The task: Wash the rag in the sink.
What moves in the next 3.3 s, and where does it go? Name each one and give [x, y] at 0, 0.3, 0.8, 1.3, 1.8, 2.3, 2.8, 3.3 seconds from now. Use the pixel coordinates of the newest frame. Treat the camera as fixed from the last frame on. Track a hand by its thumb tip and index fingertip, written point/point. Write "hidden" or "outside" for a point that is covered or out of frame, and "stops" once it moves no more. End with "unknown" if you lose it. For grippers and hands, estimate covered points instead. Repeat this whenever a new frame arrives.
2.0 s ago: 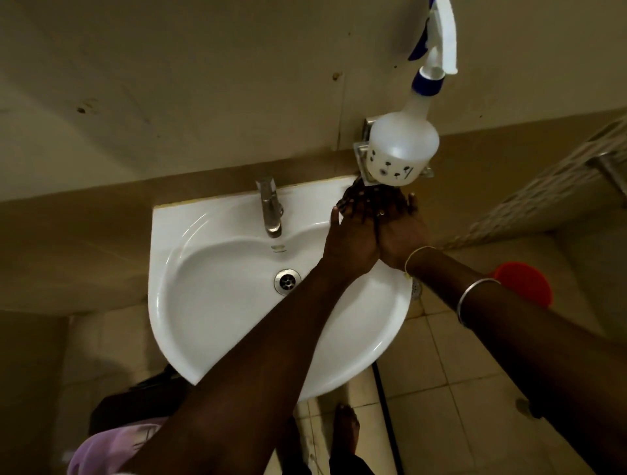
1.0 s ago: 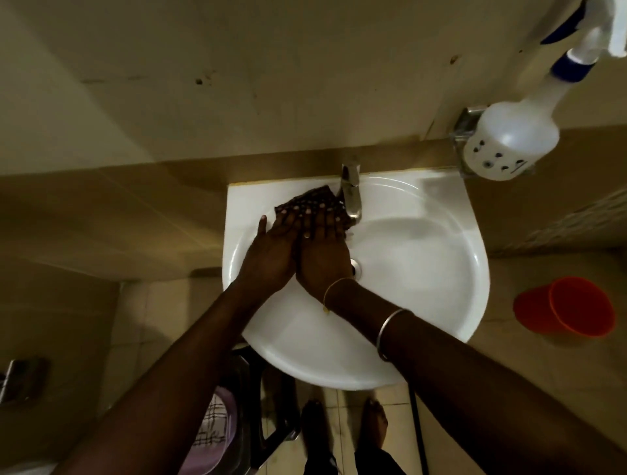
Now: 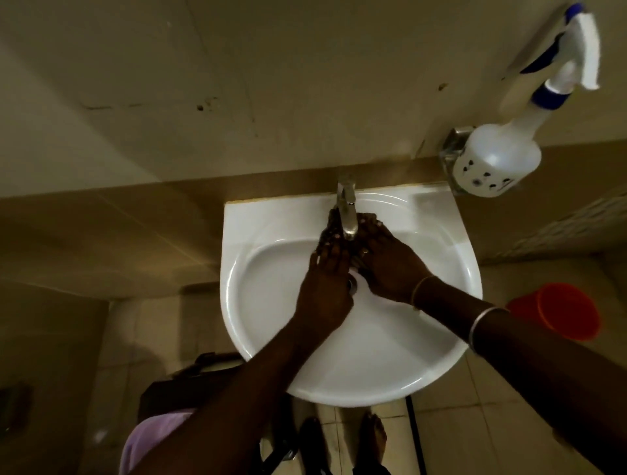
dark checkered rag: [350, 235] [386, 208] [363, 205] [392, 218] [300, 241] [269, 271] [294, 335] [396, 345]
left hand: [345, 279]/[344, 244] [365, 268]/[365, 226] [342, 291]/[341, 255] [329, 307]/[333, 269] [275, 291]/[268, 256] [251, 294]/[271, 275] [271, 366]/[270, 347] [402, 373]/[388, 364]
right hand: [354, 266]/[346, 231] [383, 222]/[381, 206] [355, 219]/[352, 205] [377, 239]/[381, 227] [283, 268]/[296, 236] [253, 313]/[264, 283] [261, 390]/[276, 332] [406, 379]/[404, 365]

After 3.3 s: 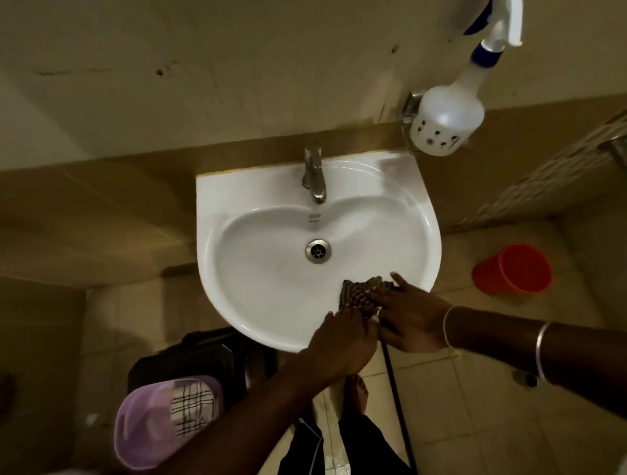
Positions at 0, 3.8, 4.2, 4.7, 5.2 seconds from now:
dark checkered rag: [364, 297] [370, 220] [329, 226] [265, 222] [257, 258]
left hand: [369, 320]/[358, 315] [295, 259]/[300, 226] [265, 260]/[273, 220] [235, 258]/[247, 234] [185, 293]/[204, 275]
right hand: [373, 324]/[373, 315] [331, 203]/[363, 208] [307, 200]/[332, 215] [257, 199]/[243, 219] [208, 262]/[230, 263]

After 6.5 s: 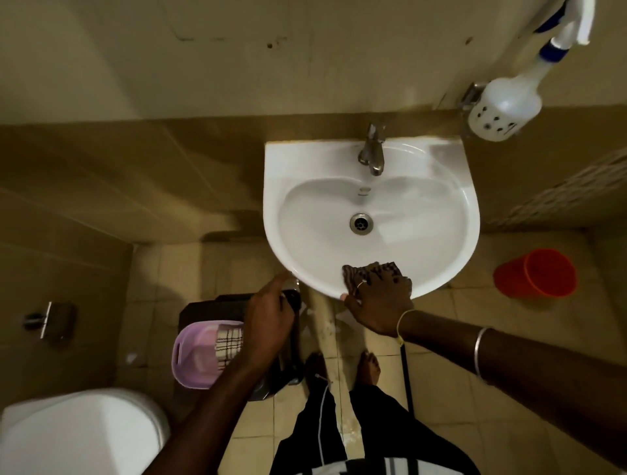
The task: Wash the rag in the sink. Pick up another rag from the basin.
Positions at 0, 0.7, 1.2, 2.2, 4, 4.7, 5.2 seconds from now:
dark checkered rag: [372, 276] [315, 278] [327, 262] [235, 300] [207, 342] [197, 346] [197, 346]
cream plaid rag: [229, 347] [229, 347] [229, 347] [229, 347] [229, 347] [223, 350] [217, 351]
left hand: [283, 299]/[290, 269] [302, 264]/[314, 273] [323, 254]/[324, 246] [220, 308]/[204, 287] [192, 347]/[186, 332] [223, 348]/[226, 350] [223, 359]/[226, 360]
right hand: [346, 295]/[355, 275] [318, 296]/[305, 267] [334, 293]/[333, 261] [258, 305]/[257, 294] [207, 367]/[210, 355] [231, 351]/[231, 329] [222, 348]/[224, 333]

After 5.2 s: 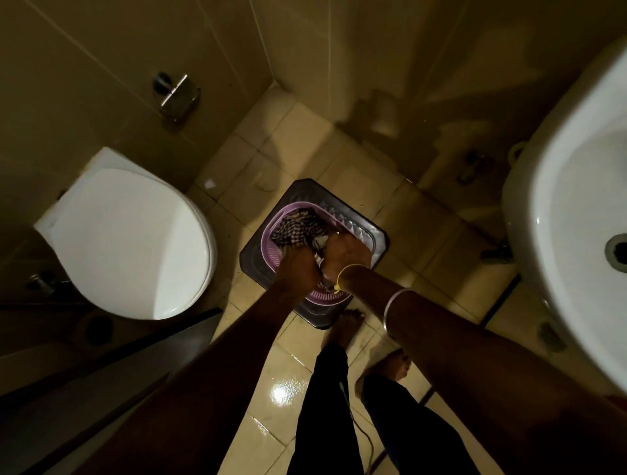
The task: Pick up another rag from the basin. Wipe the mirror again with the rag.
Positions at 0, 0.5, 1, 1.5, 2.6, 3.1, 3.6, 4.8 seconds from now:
cream plaid rag: [321, 255] [355, 250] [477, 226] hidden hidden hidden hidden hidden
left hand: [315, 265]/[316, 268] [331, 251]/[334, 252] [423, 226]/[398, 224] outside unknown
right hand: [324, 255]/[333, 241] [357, 245]/[359, 236] [455, 211]/[451, 195] outside unknown

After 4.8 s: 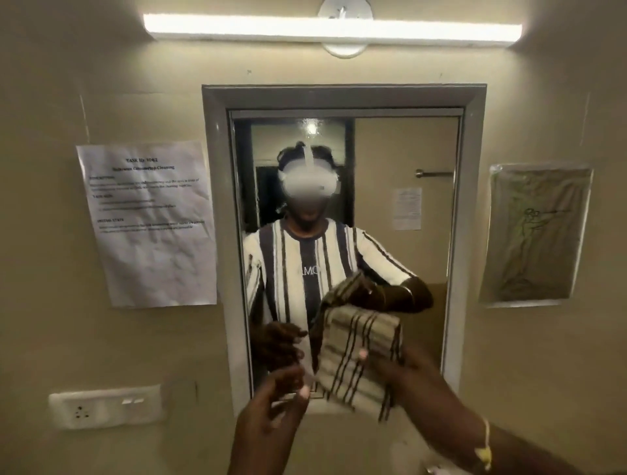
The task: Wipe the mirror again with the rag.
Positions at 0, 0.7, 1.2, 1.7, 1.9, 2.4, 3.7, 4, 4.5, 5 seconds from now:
cream plaid rag: [359, 360] [314, 97] [265, 139] [265, 146] [266, 156] [275, 153] [429, 152] [427, 174] [418, 184] [321, 189]
left hand: [309, 391]/[307, 374] [249, 235]/[231, 196] [228, 200]/[218, 165] [224, 201]/[206, 159] [216, 203]/[205, 161] [225, 206]/[209, 164] [226, 211]/[210, 164] [228, 212]/[211, 167] [219, 208]/[206, 163] [218, 208]/[207, 165]
right hand: [361, 353]/[356, 332] [319, 124]/[316, 65] [240, 172]/[242, 117] [231, 181]/[244, 128] [233, 190]/[245, 138] [248, 189]/[255, 133] [399, 180]/[426, 128] [397, 202]/[426, 152] [385, 212]/[415, 162] [287, 220]/[304, 169]

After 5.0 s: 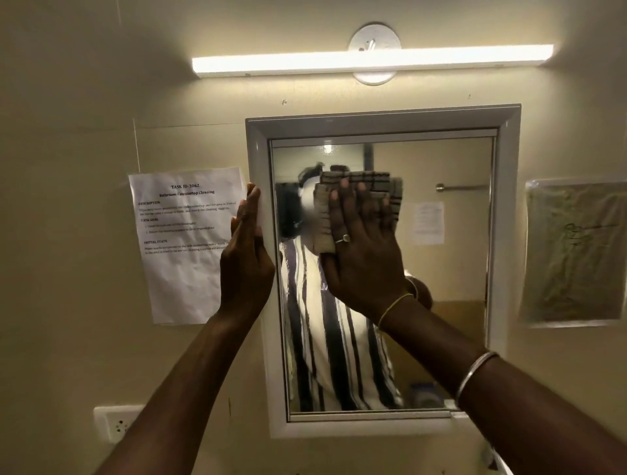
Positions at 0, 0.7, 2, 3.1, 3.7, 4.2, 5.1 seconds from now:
cream plaid rag: [357, 211] [302, 279] [465, 297] [316, 324] [306, 395] [386, 401] [461, 366]
right hand: [324, 241]/[340, 192] [278, 311]/[284, 264] [429, 324]/[460, 279] [291, 356]/[300, 309] [289, 433]/[291, 385] [369, 440]/[373, 391] [421, 392]/[461, 352]

